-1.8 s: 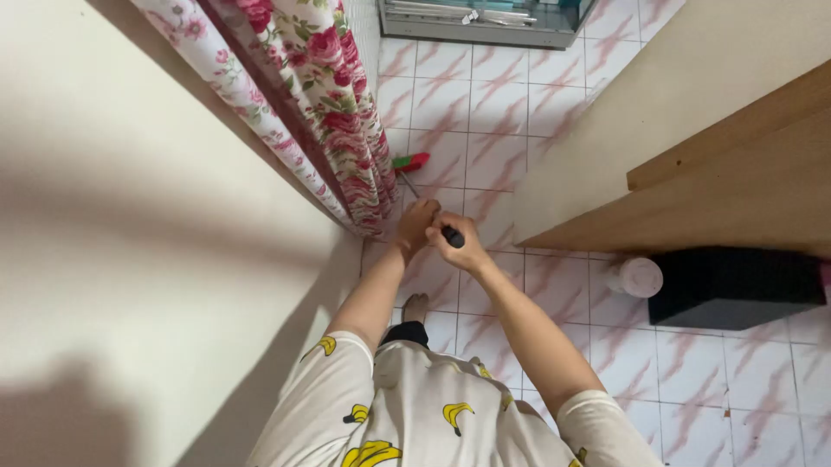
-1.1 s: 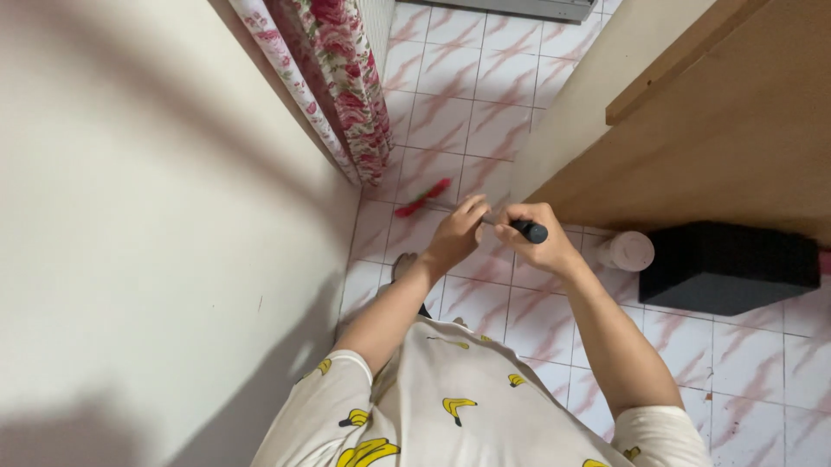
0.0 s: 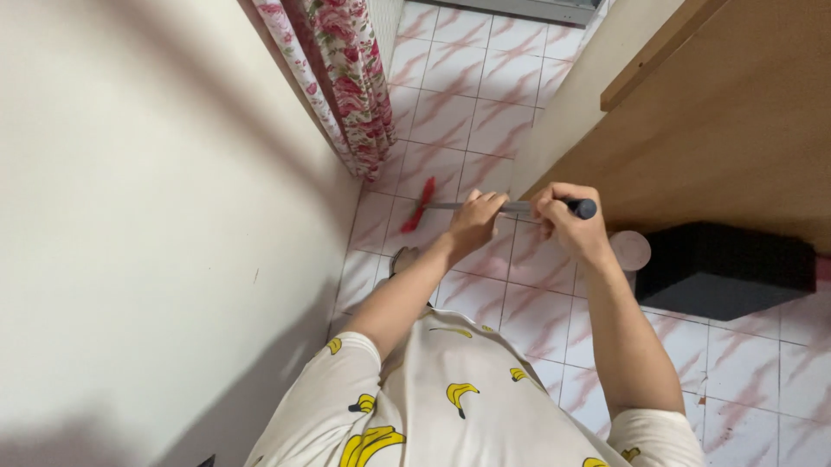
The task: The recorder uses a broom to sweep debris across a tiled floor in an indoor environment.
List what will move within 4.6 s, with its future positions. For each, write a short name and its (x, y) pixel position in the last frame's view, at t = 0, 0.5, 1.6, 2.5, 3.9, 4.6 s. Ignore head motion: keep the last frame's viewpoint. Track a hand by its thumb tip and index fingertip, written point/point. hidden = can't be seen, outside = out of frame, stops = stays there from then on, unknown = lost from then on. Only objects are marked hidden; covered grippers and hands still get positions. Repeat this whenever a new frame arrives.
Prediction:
broom with red and green head and grey handle: (457, 206) (413, 219) (398, 242) (443, 188) (415, 280) (495, 320)
left hand: (496, 215)/(505, 202) (449, 224)/(452, 212) (437, 255)/(446, 240) (451, 209)/(456, 203) (438, 301)/(447, 291) (507, 324)/(522, 319)
right hand: (542, 202)/(537, 213) (476, 213)/(478, 223) (458, 247)/(461, 257) (434, 230)/(440, 232) (466, 341)/(472, 343) (552, 385)/(556, 391)

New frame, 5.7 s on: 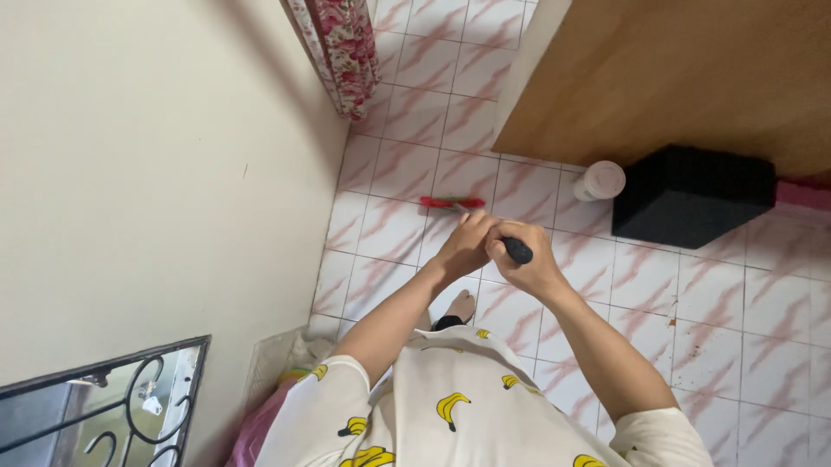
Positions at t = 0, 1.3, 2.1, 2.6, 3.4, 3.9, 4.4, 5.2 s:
broom with red and green head and grey handle: (467, 214) (479, 262) (522, 271) (583, 361) (492, 379) (656, 457) (553, 345) (753, 413)
left hand: (498, 243)/(504, 232) (500, 248)/(497, 234) (526, 269)/(536, 255) (576, 347)/(585, 337) (494, 363)/(513, 357) (619, 425)/(659, 427) (556, 336)/(564, 333) (703, 388)/(744, 372)
right hand: (498, 245)/(492, 245) (509, 248)/(519, 250) (564, 290)/(561, 294) (616, 368)/(618, 382) (558, 402)/(552, 415) outside (634, 403)/(630, 411) outside/(820, 444)

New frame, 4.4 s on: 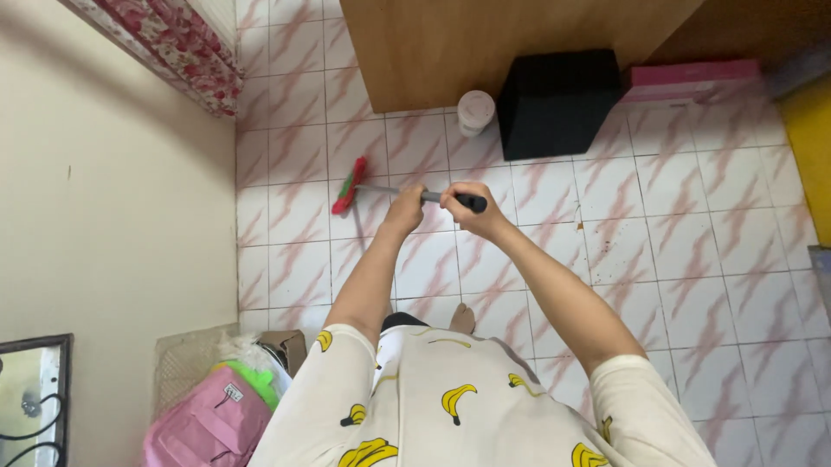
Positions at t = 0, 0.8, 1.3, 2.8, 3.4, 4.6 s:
broom with red and green head and grey handle: (395, 192) (520, 164) (403, 99) (308, 117) (325, 137) (270, 303)
left hand: (419, 200)/(424, 195) (511, 179)/(533, 152) (421, 134)/(430, 118) (347, 134)/(341, 117) (365, 145)/(359, 133) (306, 288)/(295, 280)
right hand: (443, 199)/(445, 208) (533, 128)/(532, 143) (421, 132)/(421, 129) (338, 139)/(340, 136) (340, 132)/(347, 135) (314, 297)/(312, 298)

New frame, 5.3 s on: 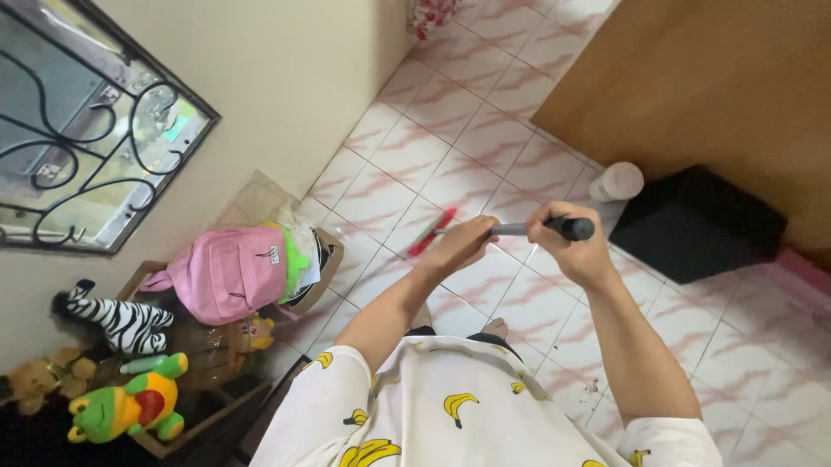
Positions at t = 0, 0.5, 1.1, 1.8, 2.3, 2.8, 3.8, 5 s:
broom with red and green head and grey handle: (478, 230) (415, 242) (595, 332) (508, 308) (605, 312) (421, 144) (530, 126) (564, 55)
left hand: (495, 238)/(495, 231) (426, 264)/(434, 253) (586, 334)/(596, 332) (515, 315)/(522, 311) (586, 310)/(596, 313) (436, 172)/(441, 164) (529, 151)/(535, 145) (560, 84)/(568, 71)
right hand: (529, 234)/(535, 237) (464, 283)/(461, 290) (660, 357)/(649, 365) (597, 345)/(591, 356) (658, 316)/(655, 325) (479, 179)/(474, 183) (575, 102)/(563, 108) (590, 16)/(583, 24)

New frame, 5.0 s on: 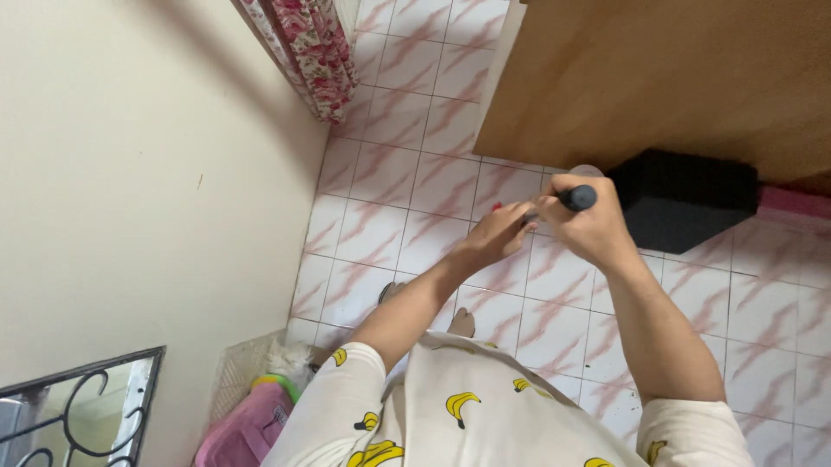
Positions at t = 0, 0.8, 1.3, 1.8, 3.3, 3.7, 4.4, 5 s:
broom with red and green head and grey handle: (527, 218) (357, 166) (464, 226) (500, 246) (582, 247) (663, 285) (677, 286) (695, 315)
left hand: (531, 225)/(534, 206) (376, 193)/(389, 180) (473, 241)/(486, 234) (503, 257)/(519, 254) (571, 266)/(583, 265) (639, 297)/(649, 297) (653, 309)/(671, 313) (667, 327)/(683, 329)
right hand: (546, 204)/(541, 213) (386, 182)/(386, 186) (481, 222)/(480, 231) (601, 286)/(587, 292) (668, 293)/(654, 303) (731, 295)/(719, 308) (781, 353)/(759, 355) (799, 383)/(781, 390)

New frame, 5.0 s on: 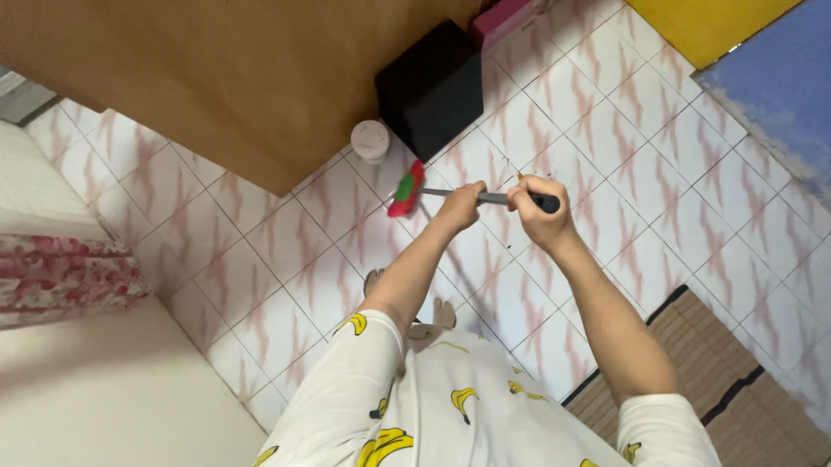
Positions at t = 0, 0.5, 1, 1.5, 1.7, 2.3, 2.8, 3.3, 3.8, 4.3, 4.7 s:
broom with red and green head and grey handle: (452, 193) (463, 222) (372, 272) (384, 248) (325, 251) (293, 259) (404, 278) (303, 376) (381, 380) (360, 395) (256, 435)
left hand: (470, 206)/(480, 197) (479, 222)/(492, 210) (400, 265)/(405, 254) (409, 232)/(418, 231) (363, 244)/(366, 229) (339, 250)/(340, 245) (423, 261)/(427, 256) (343, 343)/(337, 333) (418, 336)/(415, 331) (382, 360)/(378, 354) (295, 390)/(287, 385)
right hand: (514, 191)/(513, 206) (567, 197)/(564, 215) (427, 252)/(431, 266) (339, 250)/(352, 256) (318, 235)/(329, 254) (306, 263)/(318, 277) (377, 299)/(391, 303) (352, 381)/(360, 389) (401, 402)/(416, 406) (347, 425)/(365, 430) (274, 437)/(287, 437)

